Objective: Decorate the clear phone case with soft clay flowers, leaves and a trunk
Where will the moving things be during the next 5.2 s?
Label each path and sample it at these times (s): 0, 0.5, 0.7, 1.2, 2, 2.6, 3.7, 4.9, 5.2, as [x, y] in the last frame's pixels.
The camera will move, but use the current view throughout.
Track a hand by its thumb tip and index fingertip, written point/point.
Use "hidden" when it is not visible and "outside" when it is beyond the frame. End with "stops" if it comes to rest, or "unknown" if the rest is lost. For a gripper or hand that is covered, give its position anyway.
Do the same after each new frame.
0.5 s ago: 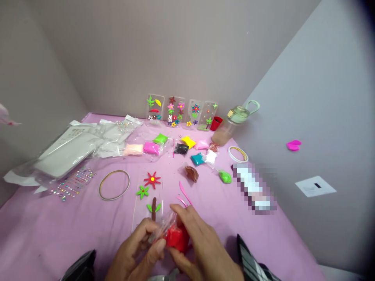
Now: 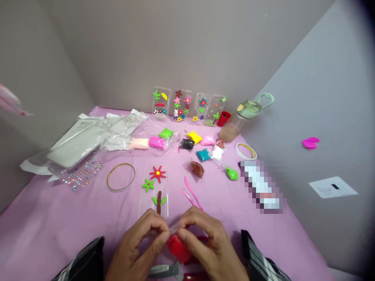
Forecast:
bag of red clay: [178, 247] [178, 255] [179, 255] [180, 253] [177, 258] [175, 242] [150, 240] [172, 252] [173, 245]
left hand: [168, 232]/[166, 243] [172, 237]/[168, 251] [173, 237]/[170, 249] [172, 235]/[168, 250] [166, 234]/[170, 248] [171, 231]/[165, 230] [149, 210]/[146, 218] [171, 235]/[166, 249] [169, 231]/[166, 244]
right hand: [181, 229]/[180, 240] [180, 235]/[181, 246] [180, 235]/[181, 244] [181, 233]/[182, 243] [176, 236]/[173, 239] [180, 226]/[182, 237] [168, 256]/[165, 263] [179, 235]/[178, 244] [180, 232]/[179, 244]

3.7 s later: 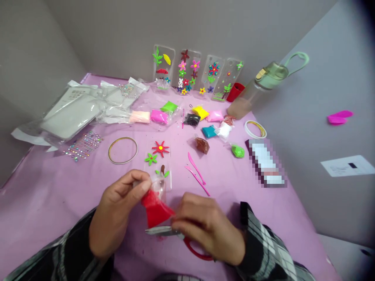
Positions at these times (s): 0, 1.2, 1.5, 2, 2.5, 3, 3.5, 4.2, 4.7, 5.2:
bag of red clay: [156, 208] [178, 219] [179, 213] [175, 220] [179, 220] [179, 212] [176, 198] [178, 174] stops
left hand: [153, 181]/[151, 187] [175, 203]/[170, 215] [174, 200]/[171, 211] [139, 251]/[140, 244] [130, 232]/[121, 243] [179, 186]/[175, 197] [164, 191]/[169, 196] [174, 196]/[176, 199] [179, 198]/[182, 206] [176, 192]/[175, 200]
right hand: [173, 221]/[170, 225] [184, 204]/[183, 211] [185, 201]/[184, 211] [180, 200]/[178, 208] [181, 197]/[181, 208] [185, 195]/[187, 201] [192, 205]/[190, 207] [183, 190]/[179, 199] [178, 195]/[185, 200] [181, 191]/[177, 199]

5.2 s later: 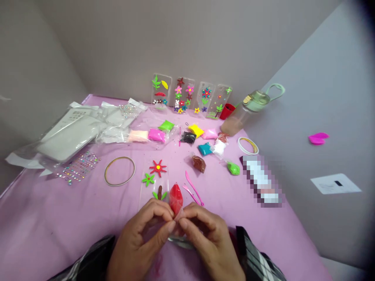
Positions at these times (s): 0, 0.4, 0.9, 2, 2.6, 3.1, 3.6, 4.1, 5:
bag of red clay: [176, 200] [174, 201] [176, 200] [175, 233] [175, 234] [181, 235] [181, 236] [176, 234] [177, 246]
right hand: [178, 219]/[175, 228] [178, 215]/[175, 226] [183, 218]/[173, 223] [183, 218]/[181, 226] [182, 223]/[179, 231] [185, 218]/[187, 230] [185, 217]/[185, 229] [180, 222]/[181, 231] [180, 219]/[182, 230]

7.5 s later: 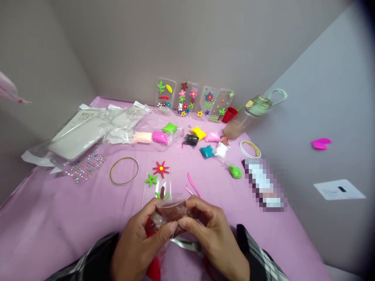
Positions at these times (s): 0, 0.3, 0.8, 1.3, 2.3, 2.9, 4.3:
bag of red clay: [153, 246] [156, 243] [151, 240] [149, 240] [153, 244] [150, 239] [149, 238]
bag of brown clay: [174, 213] [179, 219] [181, 220] [185, 229] [182, 235] [178, 226] [177, 232]
left hand: [178, 219]/[178, 207] [183, 227]/[180, 211] [179, 226]/[176, 215] [171, 220]/[181, 221] [176, 223]/[177, 236] [171, 218]/[172, 221] [172, 220]/[177, 230]
right hand: [177, 218]/[177, 218] [182, 213]/[180, 215] [183, 218]/[180, 216] [181, 225]/[180, 223] [182, 225]/[181, 235] [187, 218]/[186, 224] [183, 221]/[181, 229]

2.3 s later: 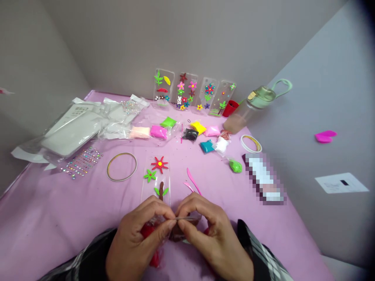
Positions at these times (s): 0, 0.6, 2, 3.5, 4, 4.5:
bag of red clay: [151, 240] [147, 235] [146, 234] [147, 235] [148, 238] [158, 215]
bag of brown clay: [180, 230] [177, 221] [176, 227] [180, 220] [180, 227] [183, 208]
left hand: [175, 218]/[176, 231] [169, 214]/[171, 217] [171, 216]/[175, 225] [171, 213]/[171, 222] [173, 215]/[173, 227] [163, 206]/[157, 187]
right hand: [180, 221]/[180, 230] [186, 214]/[185, 220] [182, 217]/[180, 225] [186, 213]/[186, 219] [181, 217]/[181, 226] [191, 195]/[188, 202]

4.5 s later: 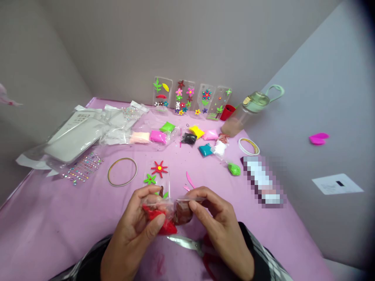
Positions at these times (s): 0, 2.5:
bag of red clay: [159, 220] [174, 146]
bag of brown clay: [183, 212] [184, 137]
right hand: [190, 199]/[188, 205] [210, 152]/[202, 141]

